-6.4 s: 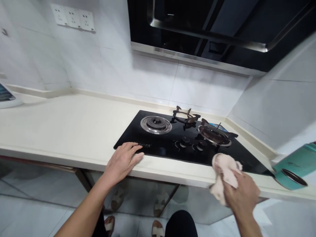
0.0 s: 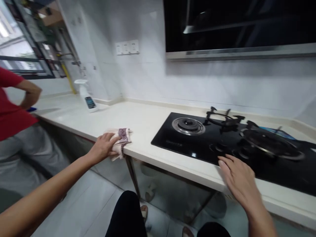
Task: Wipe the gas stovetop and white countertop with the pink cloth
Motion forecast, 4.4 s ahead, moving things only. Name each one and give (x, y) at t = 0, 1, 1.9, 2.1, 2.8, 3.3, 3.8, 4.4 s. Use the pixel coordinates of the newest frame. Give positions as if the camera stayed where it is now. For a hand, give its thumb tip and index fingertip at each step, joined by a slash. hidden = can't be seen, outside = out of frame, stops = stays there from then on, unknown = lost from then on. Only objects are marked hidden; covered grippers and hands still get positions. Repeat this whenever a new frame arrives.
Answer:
pink cloth: (119, 141) (224, 170) (265, 184) (307, 198) outside (257, 172) (272, 184) (245, 145)
right hand: (221, 163)/(224, 155) (211, 179)/(217, 162) (254, 183)/(258, 176) outside (306, 157)/(315, 162) (240, 163)/(245, 163) (263, 171)/(259, 165) (234, 133)/(233, 138)

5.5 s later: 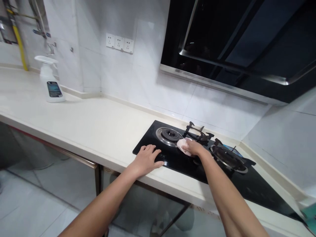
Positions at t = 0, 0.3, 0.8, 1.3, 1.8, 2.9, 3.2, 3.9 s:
pink cloth: (185, 146) (174, 151) (203, 178) (205, 173) (197, 181) hidden hidden (174, 184)
left hand: (163, 161)/(161, 151) (163, 164)/(160, 144) (164, 167)/(160, 150) (163, 164)/(160, 151) (164, 161)/(160, 153) stops
right hand: (181, 148)/(183, 144) (161, 152)/(164, 146) (202, 182)/(198, 175) (202, 167)/(200, 166) (182, 176)/(183, 173) unknown

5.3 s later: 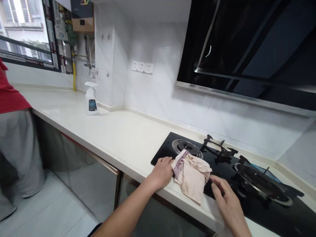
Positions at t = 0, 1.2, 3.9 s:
pink cloth: (192, 174) (173, 158) (201, 205)
left hand: (173, 169)/(178, 164) (187, 158)/(182, 145) (225, 232)/(216, 211)
right hand: (214, 184)/(211, 177) (214, 201)/(213, 192) (230, 212)/(218, 196)

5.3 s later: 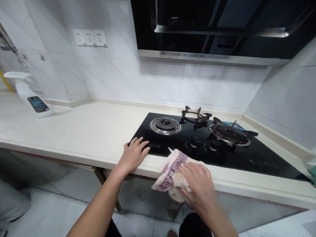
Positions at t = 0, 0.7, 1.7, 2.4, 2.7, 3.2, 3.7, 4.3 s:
pink cloth: (177, 175) (215, 181) (230, 184) (204, 182) (162, 175) (221, 185) (201, 180) (175, 174)
right hand: (181, 181)/(178, 166) (216, 186)/(217, 173) (239, 196)/(238, 178) (206, 182)/(209, 173) (166, 176)/(168, 164) (227, 183)/(226, 174) unknown

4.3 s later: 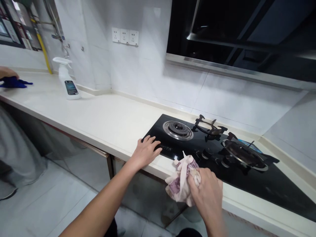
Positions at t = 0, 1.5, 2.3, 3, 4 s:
pink cloth: (184, 180) (192, 157) (200, 165) (168, 153) (183, 157)
left hand: (161, 148)/(160, 143) (161, 148)/(160, 144) (160, 149)/(160, 144) (157, 149)/(160, 143) (202, 167)/(198, 156)
right hand: (191, 173)/(193, 176) (199, 153)/(196, 146) (180, 165)/(178, 159) (173, 157)/(169, 153) (207, 174)/(204, 166)

